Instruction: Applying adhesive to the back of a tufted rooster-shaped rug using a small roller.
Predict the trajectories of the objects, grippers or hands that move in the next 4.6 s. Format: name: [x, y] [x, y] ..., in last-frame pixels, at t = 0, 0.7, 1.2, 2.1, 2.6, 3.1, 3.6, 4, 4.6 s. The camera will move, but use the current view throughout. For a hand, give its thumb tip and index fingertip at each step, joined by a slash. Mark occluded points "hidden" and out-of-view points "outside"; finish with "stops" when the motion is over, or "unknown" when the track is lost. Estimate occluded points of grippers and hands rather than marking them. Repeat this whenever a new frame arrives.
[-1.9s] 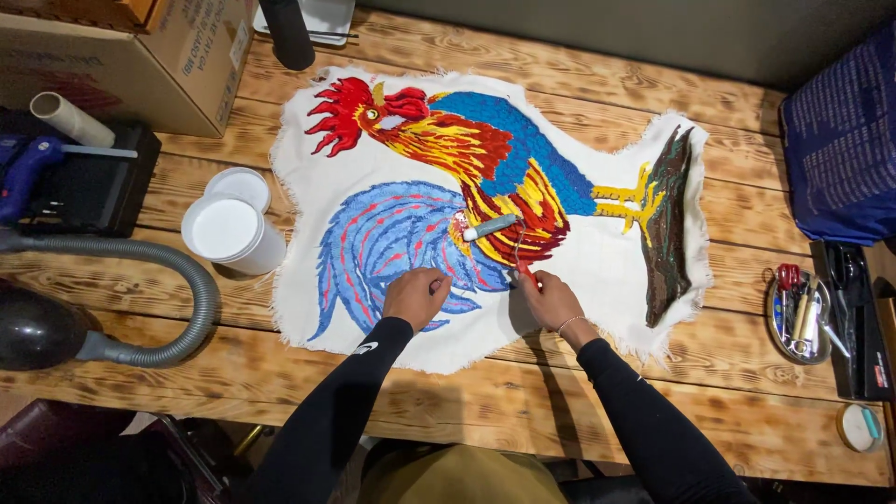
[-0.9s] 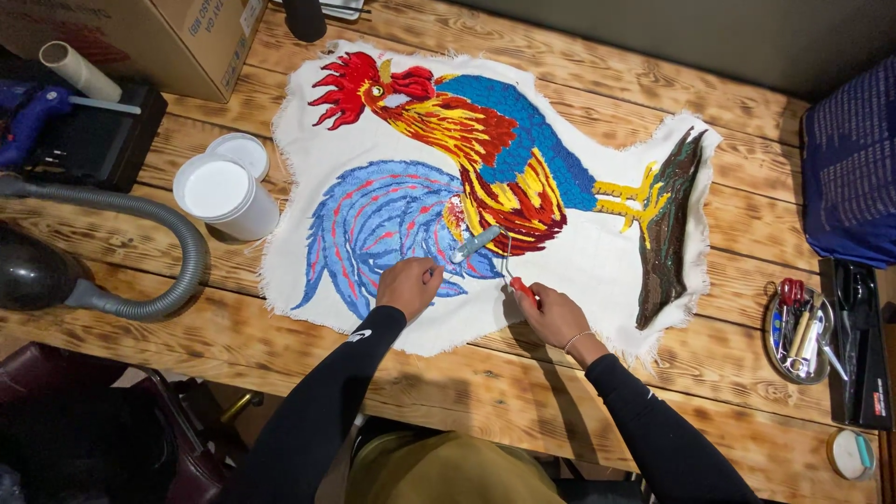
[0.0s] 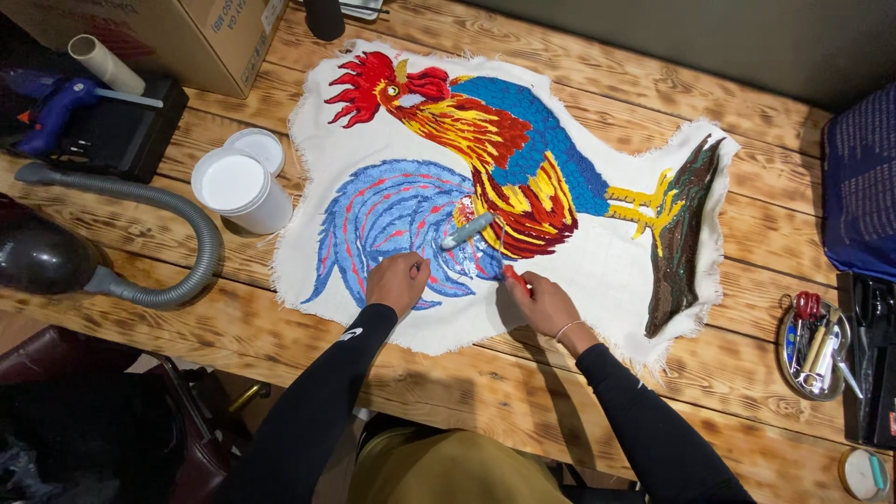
small paint roller with red handle: [497, 255] [538, 269] [565, 271] [534, 278] [537, 262] [293, 185] [240, 182] [270, 184] [280, 195]
left hand: [427, 263]/[418, 271] [483, 314]/[482, 301] [486, 343]/[490, 319] [471, 337]/[490, 323] [467, 338]/[473, 322] [399, 286]/[396, 273] [355, 275]/[348, 270] [345, 278]/[338, 272] [338, 280]/[330, 274]
right hand: [509, 284]/[519, 291] [560, 301]/[566, 300] [584, 303]/[592, 302] [553, 313]/[567, 311] [547, 298]/[548, 304] [324, 222]/[332, 213] [272, 213]/[284, 202] [303, 199]/[296, 222] [328, 208]/[303, 231]

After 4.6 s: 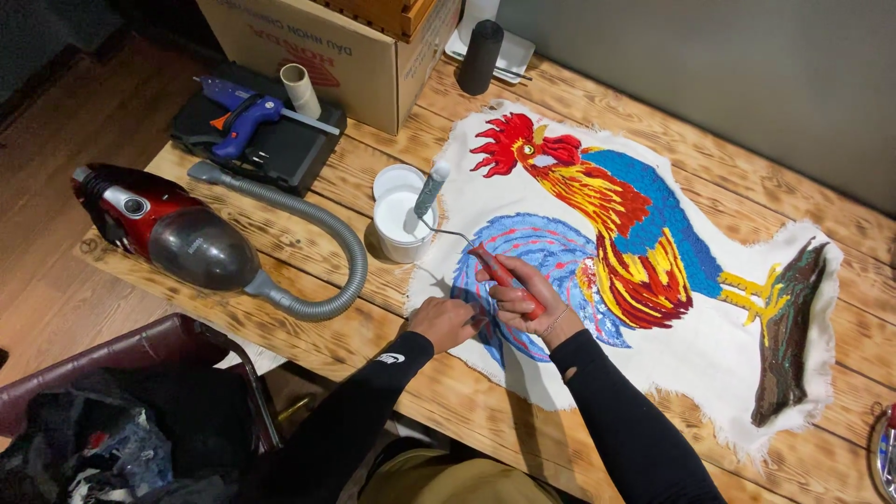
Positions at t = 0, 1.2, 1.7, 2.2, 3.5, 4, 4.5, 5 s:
small paint roller with red handle: [463, 239] [677, 331] [675, 316] [655, 287] [685, 324] [699, 323] [707, 317] [635, 265]
left hand: [480, 323]/[470, 315] [603, 413]/[602, 377] [606, 409]/[598, 383] [607, 407]/[594, 387] [606, 409]/[594, 387] [606, 407]/[594, 386] [609, 409]/[600, 384] [537, 286]/[510, 299]
right hand: [504, 258]/[482, 277] [698, 359]/[700, 369] [695, 345]/[695, 355] [668, 310]/[671, 328] [709, 352]/[707, 360] [722, 355]/[734, 358] [730, 349]/[740, 350] [654, 290]/[648, 319]

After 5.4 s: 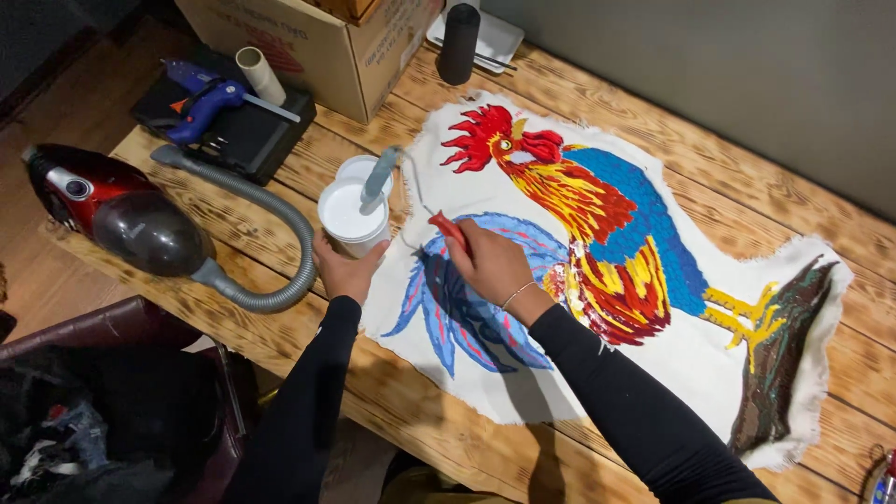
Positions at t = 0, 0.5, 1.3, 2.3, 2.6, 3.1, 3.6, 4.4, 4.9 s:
small paint roller with red handle: [423, 204] [403, 210] [645, 289] [676, 358] [677, 365] [700, 362] [699, 358] stops
white plastic adhesive tub: [354, 217] [357, 217] [519, 256] [640, 455] stops
left hand: [383, 242]/[321, 228] [388, 237]/[331, 204] [538, 291]/[494, 233] [632, 497]/[631, 410] [579, 459]/[614, 391] [590, 390]/[620, 374] [597, 384]/[603, 378] [607, 386]/[603, 387] [605, 386]/[605, 387]
right hand: [450, 242]/[458, 237] [430, 245]/[439, 237] [685, 321]/[670, 340] [695, 393]/[683, 404] [697, 400]/[687, 409] [721, 400]/[714, 405] [731, 396]/[726, 405] [741, 394]/[736, 391] [733, 389]/[729, 394]

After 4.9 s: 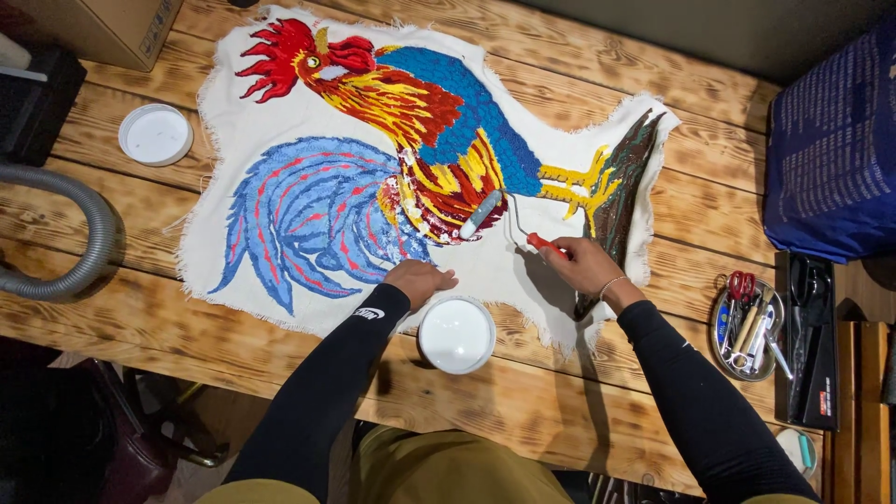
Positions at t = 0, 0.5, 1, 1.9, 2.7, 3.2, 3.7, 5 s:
small paint roller with red handle: [519, 225] [544, 218] [524, 218] [533, 210] [520, 200] [558, 179] [569, 173] [511, 201]
white plastic adhesive tub: [456, 335] [456, 335] [457, 334] [456, 288] [330, 167] [457, 231] [536, 259] [546, 285]
left hand: [446, 281]/[453, 283] [418, 324]/[436, 289] [452, 375]/[449, 303] [461, 328]/[439, 256] [360, 208]/[313, 153] [468, 271]/[440, 207] [538, 295]/[524, 232] [453, 288]/[460, 273]
right hand: [543, 251]/[551, 259] [565, 244]/[571, 255] [546, 243]/[551, 253] [553, 235]/[559, 243] [543, 228]/[542, 243] [579, 206]/[576, 230] [594, 201]/[585, 222] [544, 218]/[547, 225]

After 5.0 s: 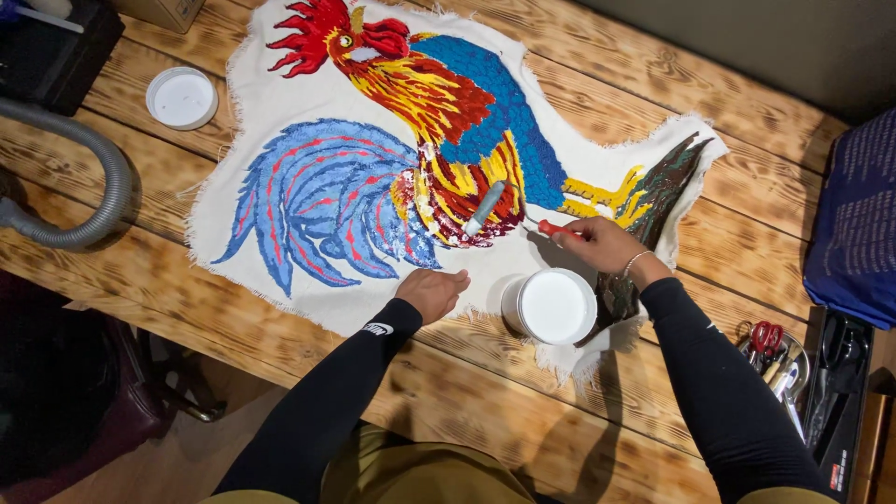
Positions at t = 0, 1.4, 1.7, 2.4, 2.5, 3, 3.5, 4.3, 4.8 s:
small paint roller with red handle: [525, 216] [499, 182] [509, 185] [485, 168] [479, 168] [476, 157] [561, 187] [627, 328] [643, 339]
right hand: [556, 239]/[560, 246] [525, 203]/[533, 211] [535, 205]/[543, 210] [518, 191]/[527, 186] [513, 193]/[520, 184] [503, 186]/[509, 173] [591, 222]/[591, 218] [664, 376]/[672, 358] [695, 375]/[668, 395]

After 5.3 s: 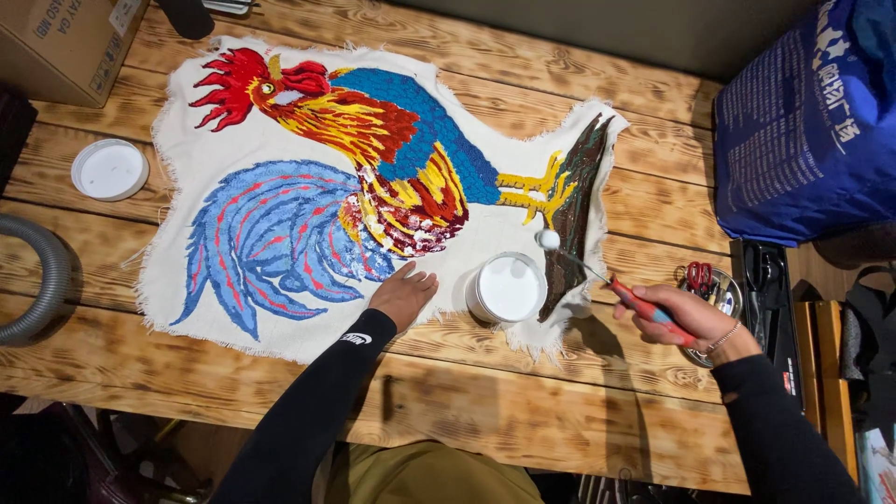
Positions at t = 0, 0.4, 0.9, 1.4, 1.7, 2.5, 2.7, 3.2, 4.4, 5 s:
small paint roller with red handle: [599, 276] [507, 205] [500, 207] [503, 205] [495, 204] [507, 195] [502, 186] [504, 188] [467, 177] [451, 182]
left hand: [418, 299]/[435, 282] [416, 299]/[434, 280] [426, 283]/[449, 254] [427, 295]/[447, 281] stops
right hand: [637, 290]/[620, 320] [540, 229]/[543, 231] [533, 228]/[541, 228] [534, 226]/[544, 221] [524, 226]/[536, 218] [535, 217]/[547, 214] [528, 211]/[541, 208] [529, 212]/[541, 214] [487, 197]/[497, 201] [474, 199]/[487, 205]

